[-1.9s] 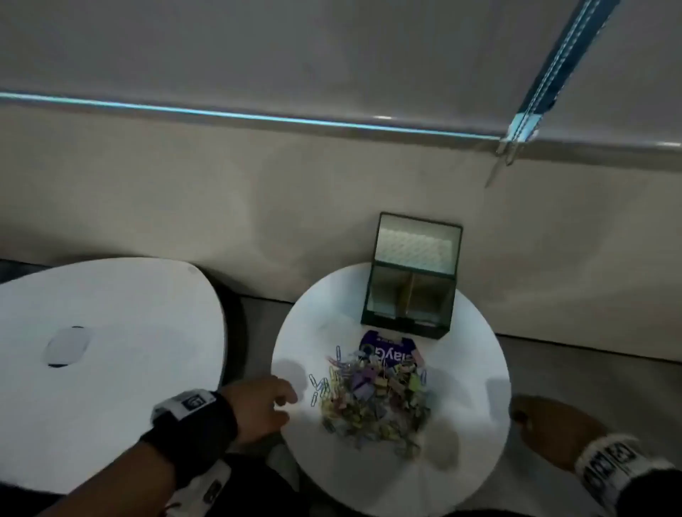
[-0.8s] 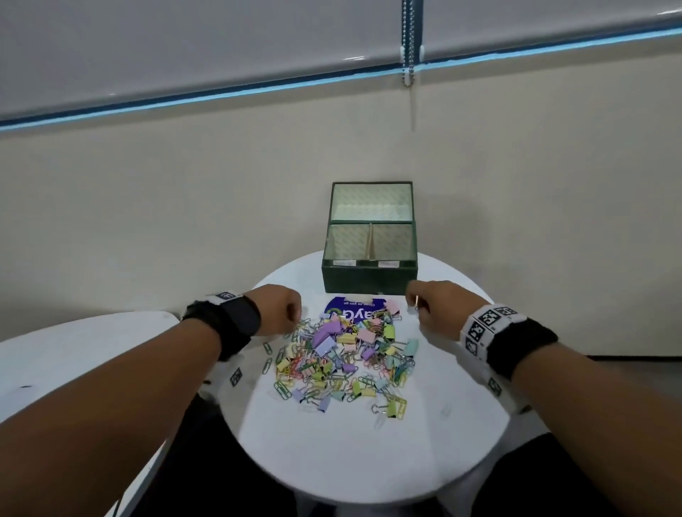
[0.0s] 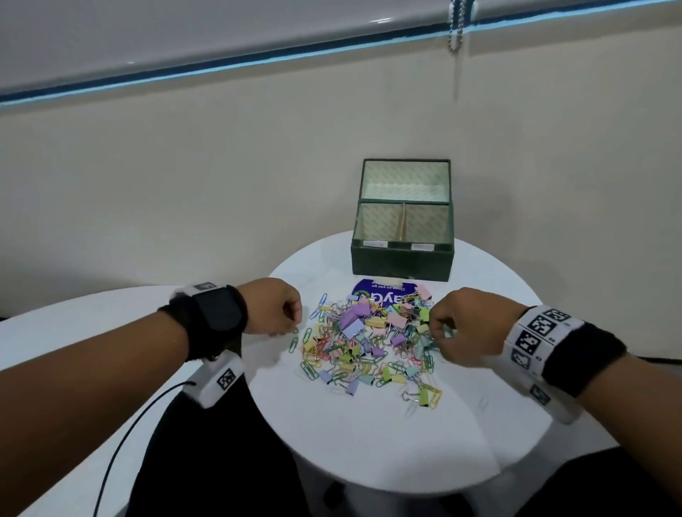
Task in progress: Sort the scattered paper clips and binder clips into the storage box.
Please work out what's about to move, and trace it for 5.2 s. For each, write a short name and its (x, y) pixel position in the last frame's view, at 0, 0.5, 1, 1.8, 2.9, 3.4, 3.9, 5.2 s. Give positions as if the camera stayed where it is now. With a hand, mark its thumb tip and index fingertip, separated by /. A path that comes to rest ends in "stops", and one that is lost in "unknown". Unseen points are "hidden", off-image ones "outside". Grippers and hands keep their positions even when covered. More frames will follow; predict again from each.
left hand: (287, 321)/(296, 324) (299, 331)/(307, 334) (378, 222)/(384, 222) (295, 358)/(314, 327) (270, 341)/(268, 337) (301, 354)/(298, 352) (361, 213)/(351, 204) (312, 298)/(334, 299)
right hand: (446, 340)/(446, 344) (442, 272)/(449, 273) (441, 219)/(429, 205) (469, 363)/(468, 372) (458, 313)/(455, 320) (434, 341)/(440, 346) (435, 322)/(441, 325) (430, 235)/(418, 231)

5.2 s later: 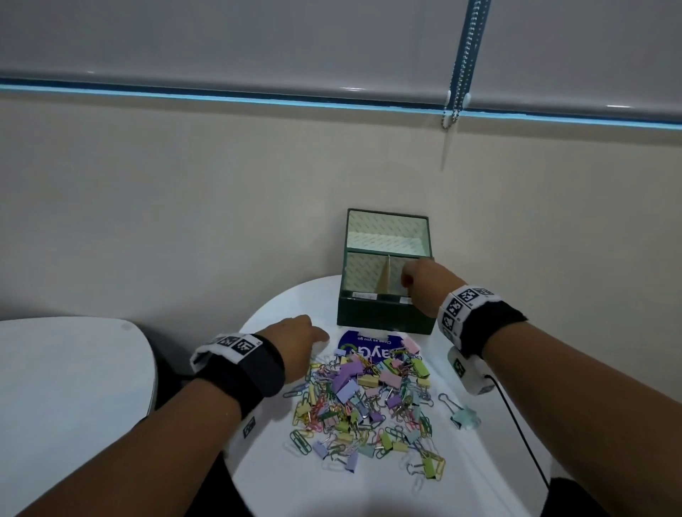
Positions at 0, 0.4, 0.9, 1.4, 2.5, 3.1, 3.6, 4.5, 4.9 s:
pink binder clip: (410, 344) (410, 344) hidden hidden hidden hidden hidden hidden (427, 342)
lime green binder clip: (420, 367) (420, 367) (420, 367) (420, 367) (444, 386) hidden hidden hidden hidden
left hand: (296, 350)/(318, 352) (311, 354)/(322, 355) (305, 340)/(317, 338) (311, 336)/(309, 347) (332, 323)/(325, 327) (412, 277)/(403, 281) (377, 331)/(385, 329) (314, 336)/(327, 340) (305, 391)/(315, 371)
right hand: (417, 291)/(405, 285) (397, 308)/(393, 311) (417, 340)/(409, 342) (419, 338)/(414, 344) (421, 372)/(420, 365) (423, 361)/(430, 361) (415, 366)/(429, 369) (424, 360)/(427, 368) (435, 351)/(432, 352)

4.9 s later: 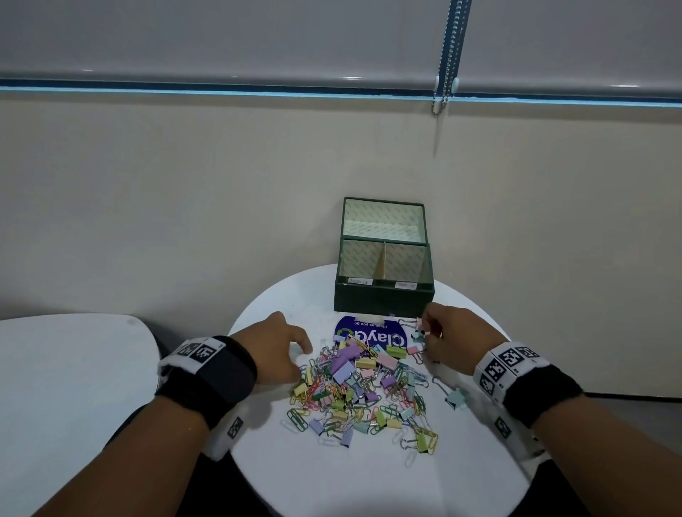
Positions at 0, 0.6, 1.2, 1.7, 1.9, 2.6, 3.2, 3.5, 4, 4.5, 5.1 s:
left hand: (302, 372)/(311, 354) (305, 341)/(306, 346) (284, 341)/(304, 337) (361, 266)/(370, 279) (390, 255)/(402, 258) (316, 340)/(351, 334) (327, 328)/(327, 334) (342, 348)/(348, 334) (320, 332)/(332, 331) (332, 357)/(343, 346) (321, 344)/(341, 342)
right hand: (429, 332)/(426, 333) (427, 331)/(414, 332) (420, 266)/(413, 251) (426, 340)/(424, 336) (432, 328)/(428, 335) (421, 322)/(419, 326) (389, 345)/(379, 338) (384, 349)/(393, 347) (395, 305)/(390, 306) (382, 335)/(386, 342) (376, 309)/(380, 316)

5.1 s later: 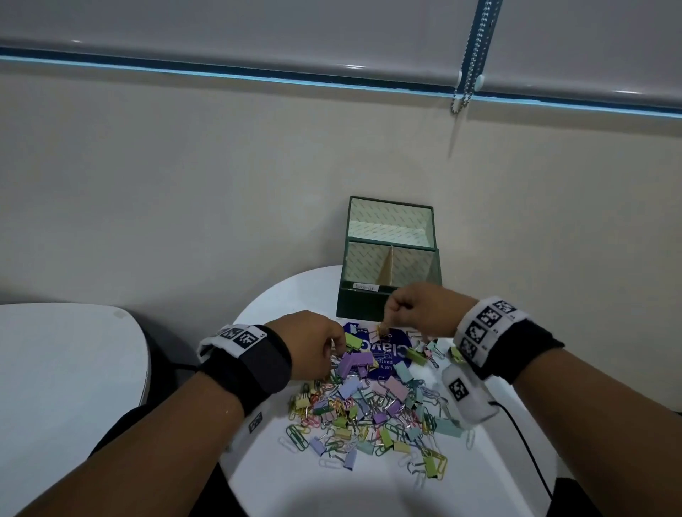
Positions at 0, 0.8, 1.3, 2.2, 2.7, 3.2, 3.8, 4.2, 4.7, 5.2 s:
small light blue binder clip: hidden hidden hidden hidden hidden hidden hidden hidden (435, 369) (435, 345)
left hand: (325, 354)/(346, 352) (326, 319)/(351, 318) (329, 314)/(348, 316) (404, 260)/(409, 258) (409, 278)/(420, 270) (304, 380)/(302, 365) (293, 334)/(307, 347) (320, 367)/(328, 365) (324, 363)/(327, 363) (337, 338)/(329, 344)
right hand: (384, 319)/(389, 326) (373, 328)/(375, 329) (381, 315)/(376, 309) (439, 344)/(431, 348) (435, 372)/(423, 372) (438, 366)/(438, 372) (431, 363)/(435, 373) (428, 374)/(431, 376) (436, 350)/(443, 352) (435, 334)/(441, 347)

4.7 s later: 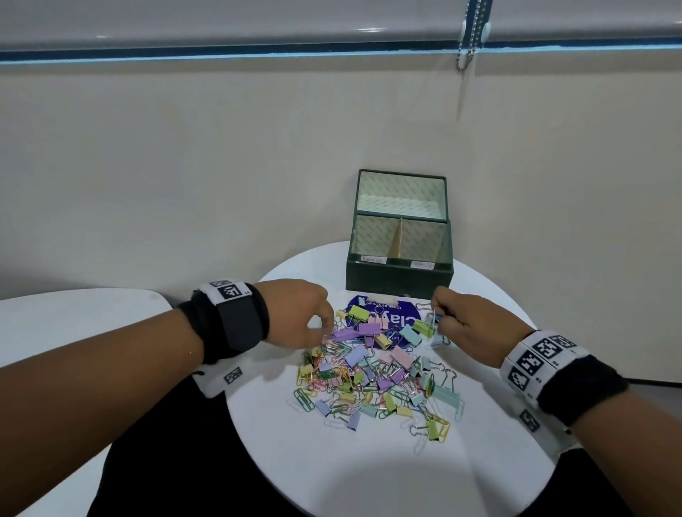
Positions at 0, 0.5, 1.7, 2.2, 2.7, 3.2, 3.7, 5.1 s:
small light blue binder clip: (439, 338) (438, 314) (441, 252) hidden hidden hidden hidden hidden
left hand: (327, 333)/(332, 334) (340, 309)/(331, 315) (327, 287)/(337, 289) (338, 316)/(346, 308) (326, 309)/(339, 304) (320, 315)/(342, 301) (350, 341)/(348, 319) (306, 287)/(321, 290)
right hand: (440, 319)/(447, 321) (439, 304)/(444, 315) (440, 250)/(443, 259) (421, 249)/(408, 237) (384, 327)/(397, 326) (370, 323)/(380, 311) (378, 315)/(376, 312) (362, 286)/(359, 294)

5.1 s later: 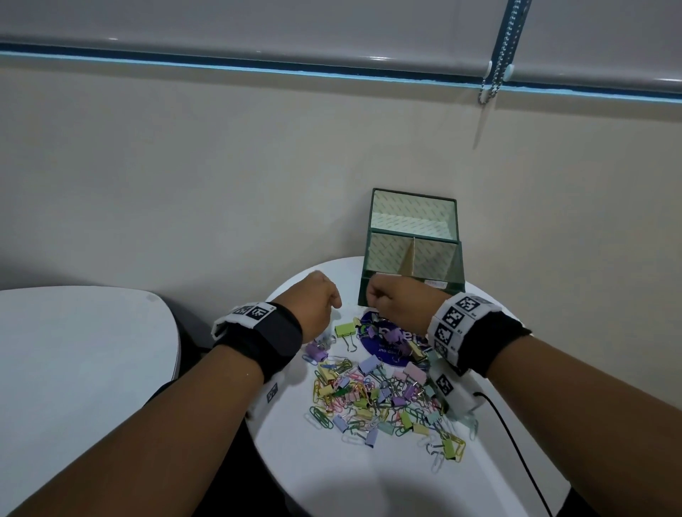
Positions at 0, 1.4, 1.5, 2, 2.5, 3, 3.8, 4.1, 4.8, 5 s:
purple binder clip: (317, 351) (327, 316) (330, 320) (330, 320) (330, 320) (330, 320) (330, 320) hidden hidden hidden
left hand: (323, 299)/(337, 303) (331, 323)/(324, 300) (320, 331)/(319, 317) (315, 340)/(316, 346) (330, 314)/(327, 324) (373, 291)/(372, 297) (439, 256)/(458, 253) (414, 354)/(426, 337) (394, 352)/(418, 345) (394, 357)/(399, 355)
right hand: (380, 302)/(377, 310) (362, 323)/(368, 318) (345, 332)/(351, 334) (343, 355)/(347, 344) (423, 264)/(421, 262) (460, 330)/(452, 333) (451, 348)/(450, 355) (451, 342)/(440, 354) (442, 325)/(438, 325) (432, 356)/(433, 357)

